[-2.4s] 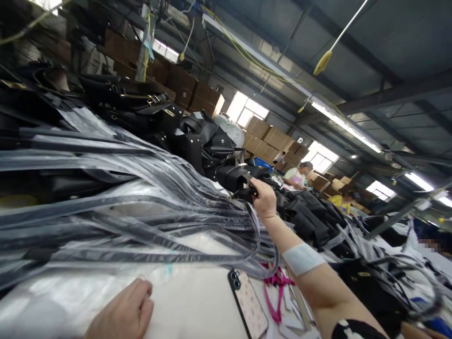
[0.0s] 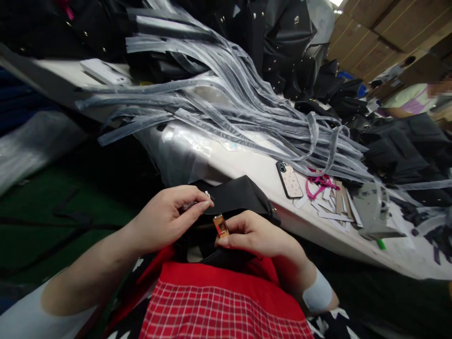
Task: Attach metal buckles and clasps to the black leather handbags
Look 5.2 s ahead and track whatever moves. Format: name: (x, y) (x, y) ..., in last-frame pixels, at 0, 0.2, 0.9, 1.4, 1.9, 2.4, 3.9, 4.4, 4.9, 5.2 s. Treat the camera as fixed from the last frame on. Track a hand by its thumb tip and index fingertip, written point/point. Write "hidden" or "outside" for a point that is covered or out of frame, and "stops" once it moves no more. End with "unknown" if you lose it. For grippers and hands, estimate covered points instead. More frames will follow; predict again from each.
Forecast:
black leather handbag with gold clasp: (230, 215) (227, 213) (221, 207) (220, 208) (220, 210) (219, 212) (222, 229) (190, 224) (185, 215) (192, 223)
small wad of crumpled plastic film: (186, 206) (195, 214) (196, 220) (197, 224) (193, 208) hidden (193, 221) (184, 203) hidden hidden
left hand: (209, 207)/(211, 210) (215, 220)/(216, 216) (218, 212)/(217, 215) (211, 221)/(213, 226) (213, 207)/(215, 202) (211, 226)/(222, 217) (223, 221)/(218, 228) (197, 206)/(195, 206) (199, 214)/(205, 215) (194, 210)/(194, 213)
right hand: (220, 244)/(227, 252) (217, 239)/(219, 247) (220, 222)/(230, 238) (224, 213)/(230, 230) (216, 219)/(212, 229) (225, 211)/(214, 226) (216, 210)/(215, 216) (193, 190)/(197, 194) (198, 193)/(200, 195) (200, 193)/(191, 206)

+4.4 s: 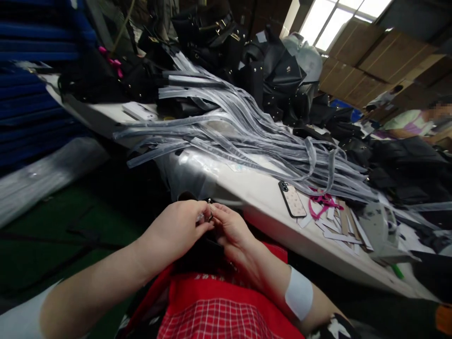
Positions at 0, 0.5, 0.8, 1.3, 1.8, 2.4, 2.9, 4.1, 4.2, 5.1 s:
black leather handbag with gold clasp: (205, 237) (199, 229) (205, 237) (206, 229) (211, 237) (209, 240) (205, 236) stops
small wad of crumpled plastic film: (200, 218) hidden hidden hidden (189, 241) (191, 227) (178, 205) hidden hidden hidden
left hand: (210, 222)/(208, 221) (211, 230)/(216, 230) (207, 225)/(207, 228) (214, 232)/(214, 234) (205, 238)/(204, 246) (206, 225)/(204, 231) (192, 209)/(194, 204) (207, 195)/(201, 201) (208, 197)/(203, 203) (205, 207)/(200, 212)
right hand: (209, 207)/(210, 211) (210, 210)/(212, 212) (213, 210)/(204, 221) (209, 222)/(202, 223) (217, 224)/(210, 220) (209, 226)/(209, 236) (213, 227)/(215, 239) (201, 264)/(206, 276) unknown

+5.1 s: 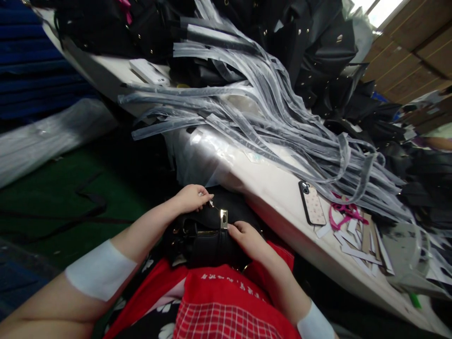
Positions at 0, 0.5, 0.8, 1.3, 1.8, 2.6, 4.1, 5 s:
black leather handbag with gold clasp: (212, 231) (211, 232) (213, 237) (210, 231) (219, 238) (222, 231) (230, 228) (228, 227)
small wad of crumpled plastic film: hidden (205, 186) (186, 176) hidden hidden hidden hidden hidden
left hand: (214, 197)/(208, 202) (211, 183)/(207, 187) (200, 177)/(201, 173) (190, 228)/(175, 208) (188, 228)/(195, 217) (200, 212)/(207, 202) (208, 216)/(214, 203) (206, 214)/(211, 201)
right hand: (225, 226)/(231, 238) (227, 236)/(223, 235) (222, 296)/(196, 294) (207, 264)/(203, 241) (198, 235)/(200, 229) (215, 219)/(218, 229) (215, 222)/(216, 223) (209, 227)/(210, 224)

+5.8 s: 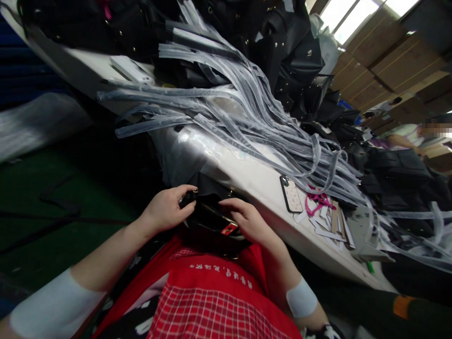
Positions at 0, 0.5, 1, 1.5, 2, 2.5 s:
black leather handbag with gold clasp: (212, 212) (213, 209) (239, 187) (229, 180) stops
small wad of crumpled plastic film: hidden (181, 195) (182, 200) (183, 206) (182, 182) (182, 159)
left hand: (194, 202)/(197, 191) (198, 193)/(193, 183) (163, 176)/(171, 175) (198, 208)/(199, 205) (209, 217)/(211, 219) (196, 159)/(196, 159)
right hand: (232, 216)/(217, 208) (218, 238)/(219, 230) (281, 180)/(282, 176) (265, 184)/(270, 180) stops

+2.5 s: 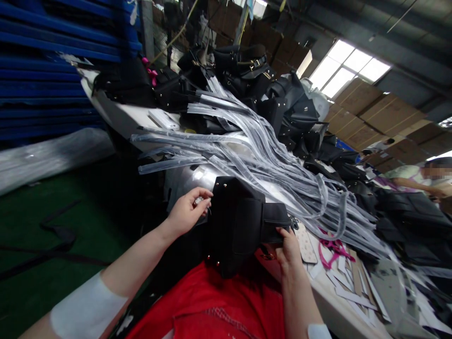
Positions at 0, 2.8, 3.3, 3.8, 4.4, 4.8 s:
black leather handbag with gold studs: hidden (317, 164) (327, 155) (343, 174) (257, 293) (249, 289)
right hand: (275, 228)/(280, 221) (317, 169)/(322, 167) (335, 161)/(333, 163) (374, 162)/(373, 170) (246, 242)/(249, 246) (236, 245)/(243, 247)

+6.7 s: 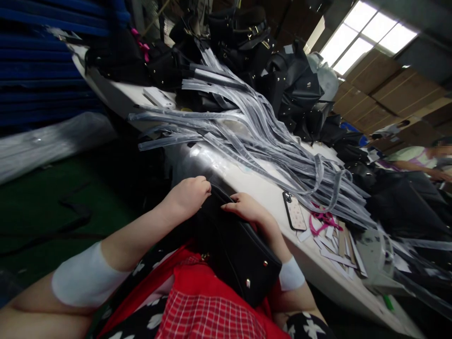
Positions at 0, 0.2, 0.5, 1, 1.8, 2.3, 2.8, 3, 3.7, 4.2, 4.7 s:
black leather handbag with gold studs: (237, 243) (236, 243) (233, 245) (232, 246) (232, 247) (230, 248) (230, 247) (228, 247) (228, 247) (225, 238) (225, 233)
small wad of crumpled plastic film: hidden hidden hidden hidden hidden hidden hidden (171, 192) (178, 211) (179, 213) hidden
left hand: (209, 192)/(206, 194) (207, 192)/(205, 194) (202, 195)/(203, 197) (202, 192)/(200, 194) (201, 195)/(200, 199) (196, 199)/(198, 202) (188, 192)/(189, 195) (182, 192)/(184, 191) (189, 208)/(187, 211) (193, 214)/(190, 214) (244, 288)/(246, 286)
right hand: (223, 208)/(231, 212) (223, 207)/(232, 212) (220, 207)/(229, 212) (218, 207)/(225, 213) stops

